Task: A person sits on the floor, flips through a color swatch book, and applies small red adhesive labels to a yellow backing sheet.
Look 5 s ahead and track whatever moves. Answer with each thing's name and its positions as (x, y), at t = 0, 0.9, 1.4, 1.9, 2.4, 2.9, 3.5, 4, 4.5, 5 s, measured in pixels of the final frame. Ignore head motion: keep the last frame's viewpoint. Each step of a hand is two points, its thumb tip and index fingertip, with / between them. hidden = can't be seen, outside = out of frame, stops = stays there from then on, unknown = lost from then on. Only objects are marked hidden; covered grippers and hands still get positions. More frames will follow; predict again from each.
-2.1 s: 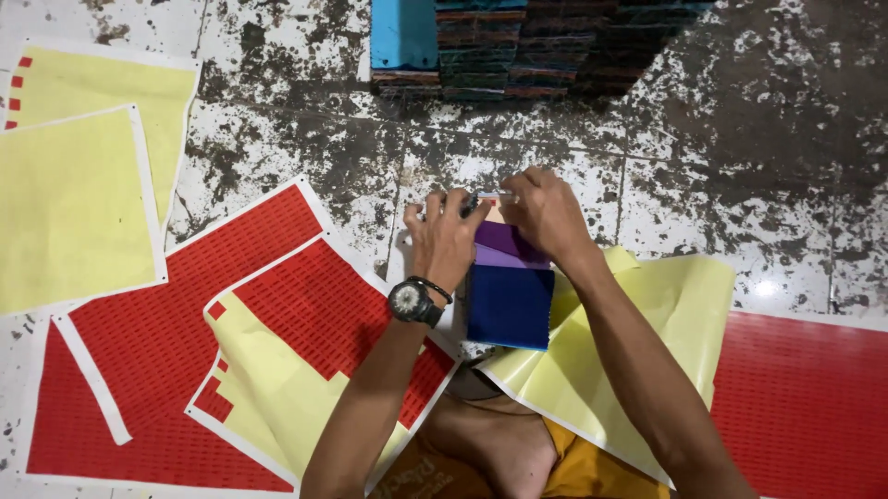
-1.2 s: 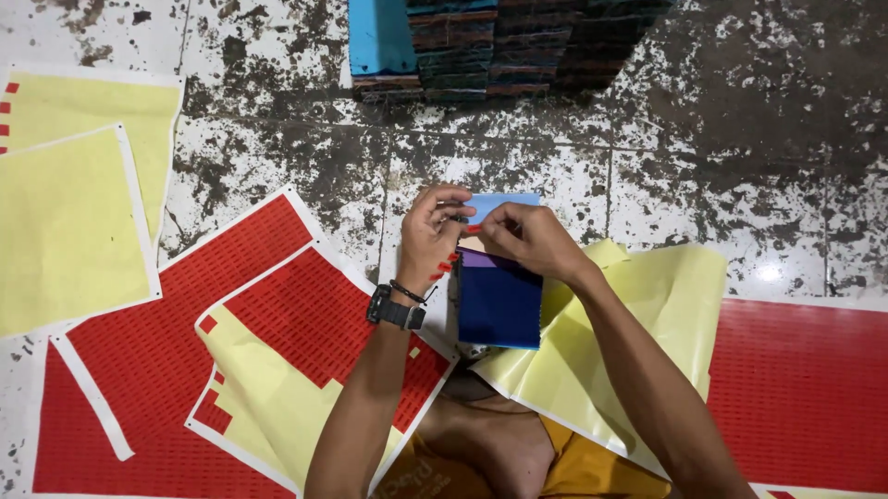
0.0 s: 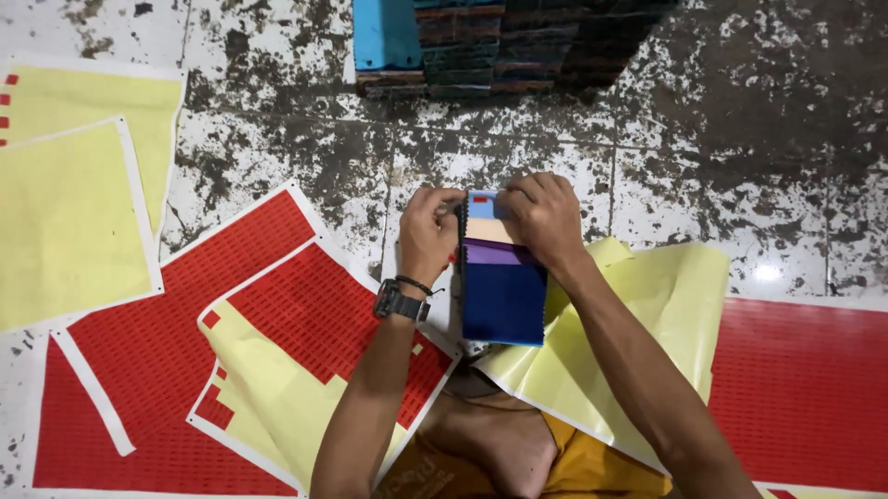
small red label: hidden hidden hidden hidden (471, 233) (476, 230) (485, 198) (484, 199) (484, 200) hidden
left hand: (445, 218)/(463, 195) (443, 183)/(449, 176) (462, 203)/(477, 195) (445, 207)/(459, 197) (471, 176)/(482, 170) (459, 172)/(466, 173) (450, 195)/(463, 187) (459, 206)/(477, 198) (449, 207)/(461, 192) (465, 175)/(478, 174)
right hand: (508, 195)/(506, 201) (494, 210)/(491, 210) (490, 205)/(490, 208) (500, 198)/(505, 202) (492, 238)/(486, 237) (492, 236)/(487, 239) (498, 211)/(491, 209) (488, 208)/(486, 205) (502, 196)/(503, 202) (481, 248)/(477, 242)

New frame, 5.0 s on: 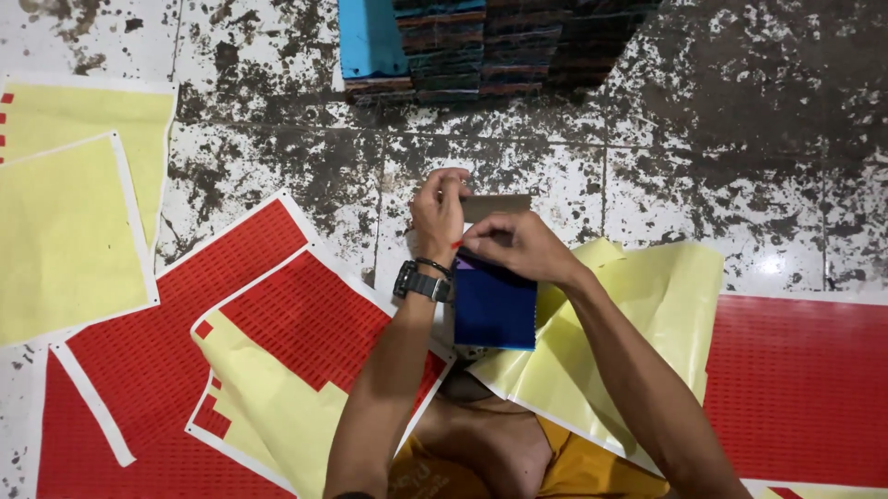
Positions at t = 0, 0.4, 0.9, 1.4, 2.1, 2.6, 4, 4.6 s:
curled yellow backing sheet with a strip of red labels: (615, 348) (615, 348) (615, 348) (615, 348) (615, 348) (615, 348) (652, 358) (615, 352)
small red label: (455, 245) (460, 233) (473, 208) hidden hidden hidden hidden hidden
left hand: (456, 180)/(469, 178) (439, 179)/(441, 161) (439, 203)/(452, 200) (455, 208)/(472, 209) (459, 194)/(480, 209) (454, 187)/(476, 194) (640, 313)/(662, 303) (667, 391)/(692, 352)
right hand: (474, 251)/(469, 245) (477, 243)/(473, 238) (488, 215)/(486, 216) (507, 202)/(503, 180) (492, 267)/(491, 234) (487, 223)/(491, 201) (687, 341)/(707, 320) (667, 379)/(676, 377)

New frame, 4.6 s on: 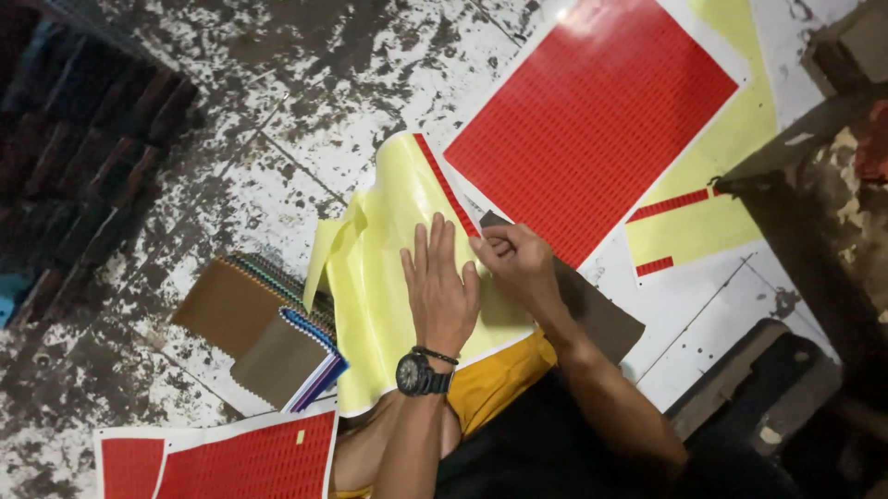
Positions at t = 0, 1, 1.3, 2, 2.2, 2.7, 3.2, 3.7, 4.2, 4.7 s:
left hand: (468, 266)/(450, 222) (468, 249)/(465, 250) (471, 252)/(464, 239) (458, 247)/(428, 225) (459, 247)/(428, 221) (452, 234)/(418, 204) (455, 227)/(419, 202) (456, 231)/(420, 202) (455, 223)/(417, 198) (436, 214)/(408, 196)
right hand: (475, 247)/(483, 235) (473, 243)/(485, 232) (472, 241)/(480, 230) (461, 235)/(471, 224) (467, 232)/(474, 225) (474, 231)/(477, 213) (473, 229)/(479, 211) (464, 234)/(469, 219) (460, 220)/(472, 212) (467, 215)/(477, 210)

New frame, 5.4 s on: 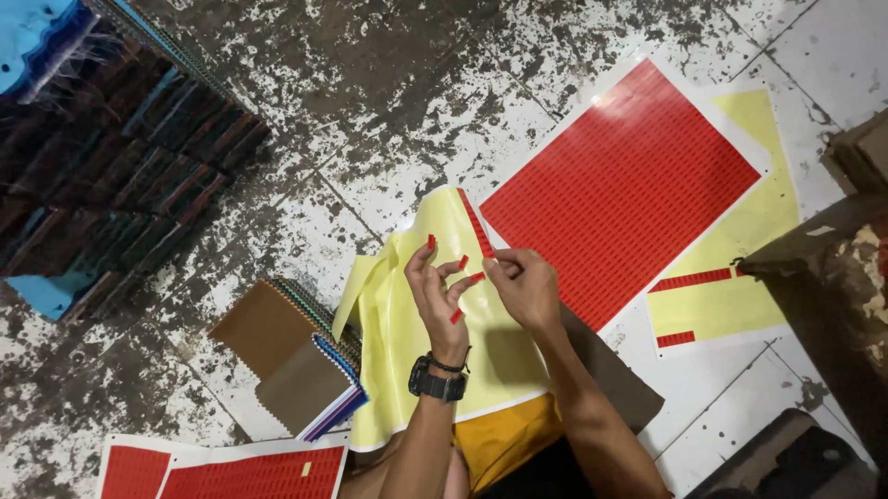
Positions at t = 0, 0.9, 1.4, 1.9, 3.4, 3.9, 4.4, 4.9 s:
fabric color swatch book: (289, 358) (289, 358) (289, 358) (289, 358) (334, 339) (315, 345) (321, 341) (327, 340)
curled yellow backing sheet with a strip of red labels: (443, 323) (455, 309) stops
small red label: (477, 277) (462, 269) (406, 292) (300, 377) (252, 306) hidden hidden hidden
small red label: (457, 316) (438, 309) (400, 352) hidden hidden hidden hidden hidden
left hand: (430, 266)/(431, 246) (401, 269)/(408, 246) (363, 300)/(389, 283) (260, 392)/(305, 380) (246, 349)/(249, 322) (236, 354)/(211, 324) (255, 345)/(229, 315) (242, 346)/(248, 320)
right hand: (485, 270)/(496, 262) (448, 325)/(466, 313) (440, 307)/(439, 291) (320, 372)/(313, 372) (281, 291)/(266, 287) (280, 329)/(270, 318) (266, 316)/(266, 309) (270, 304)/(276, 300)

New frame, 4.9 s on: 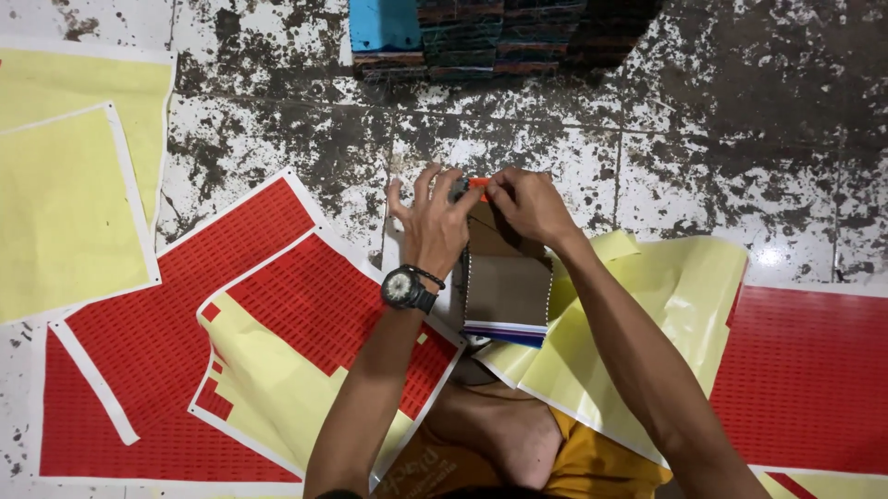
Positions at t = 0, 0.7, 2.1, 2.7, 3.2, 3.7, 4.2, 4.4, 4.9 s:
small red label: hidden hidden hidden (451, 231) hidden hidden hidden (455, 223) (470, 210)
left hand: (449, 204)/(477, 191) (444, 206)/(456, 174) (446, 202)/(471, 186) (449, 197)/(454, 170) (463, 199)/(483, 173) (460, 197)/(480, 191) (452, 206)/(471, 185) (448, 198)/(464, 173) (439, 171)/(445, 160)
right hand: (492, 194)/(492, 193) (499, 200)/(502, 195) (497, 190)/(499, 183) (492, 212)/(492, 206) (492, 202)/(489, 202) (498, 198)/(496, 200) (496, 186)/(508, 191) (505, 201)/(508, 199) (489, 219)/(485, 217)

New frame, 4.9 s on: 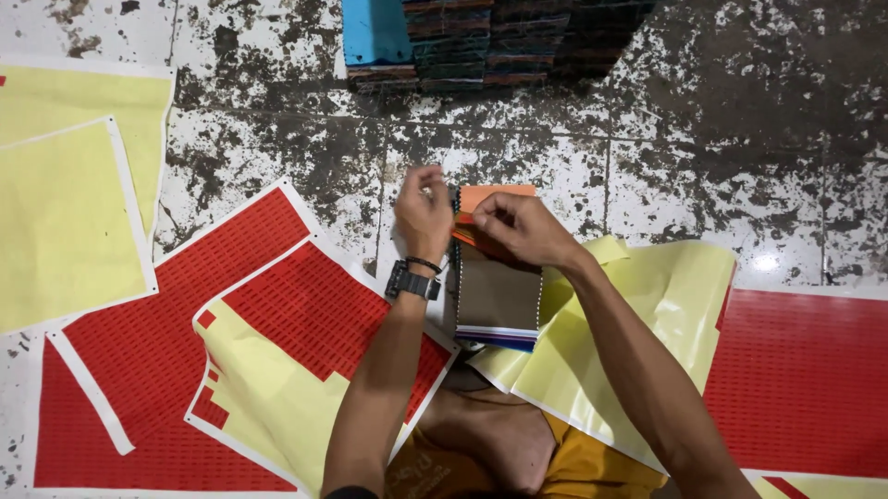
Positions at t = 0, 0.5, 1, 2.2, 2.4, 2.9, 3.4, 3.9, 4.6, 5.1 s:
small red label: (465, 218) (475, 192) (478, 195) hidden hidden hidden hidden hidden hidden hidden
small red label: hidden hidden hidden (460, 229) (470, 211) hidden hidden hidden hidden hidden
left hand: (434, 179)/(440, 169) (453, 205)/(468, 198) (454, 205)/(467, 199) (453, 175)/(464, 169) (422, 177)/(427, 166) (457, 205)/(471, 199) (448, 208)/(464, 191) (461, 196)/(478, 206) (451, 188)/(470, 194) (469, 210)/(470, 193)
right hand: (483, 226)/(479, 224) (489, 203)/(488, 206) (494, 200)/(493, 194) (476, 241)/(472, 237) (482, 227)/(479, 222) (486, 211)/(486, 213) (495, 198)/(497, 196) (491, 256)/(488, 231) (503, 228)/(499, 211) (482, 334)/(483, 310)

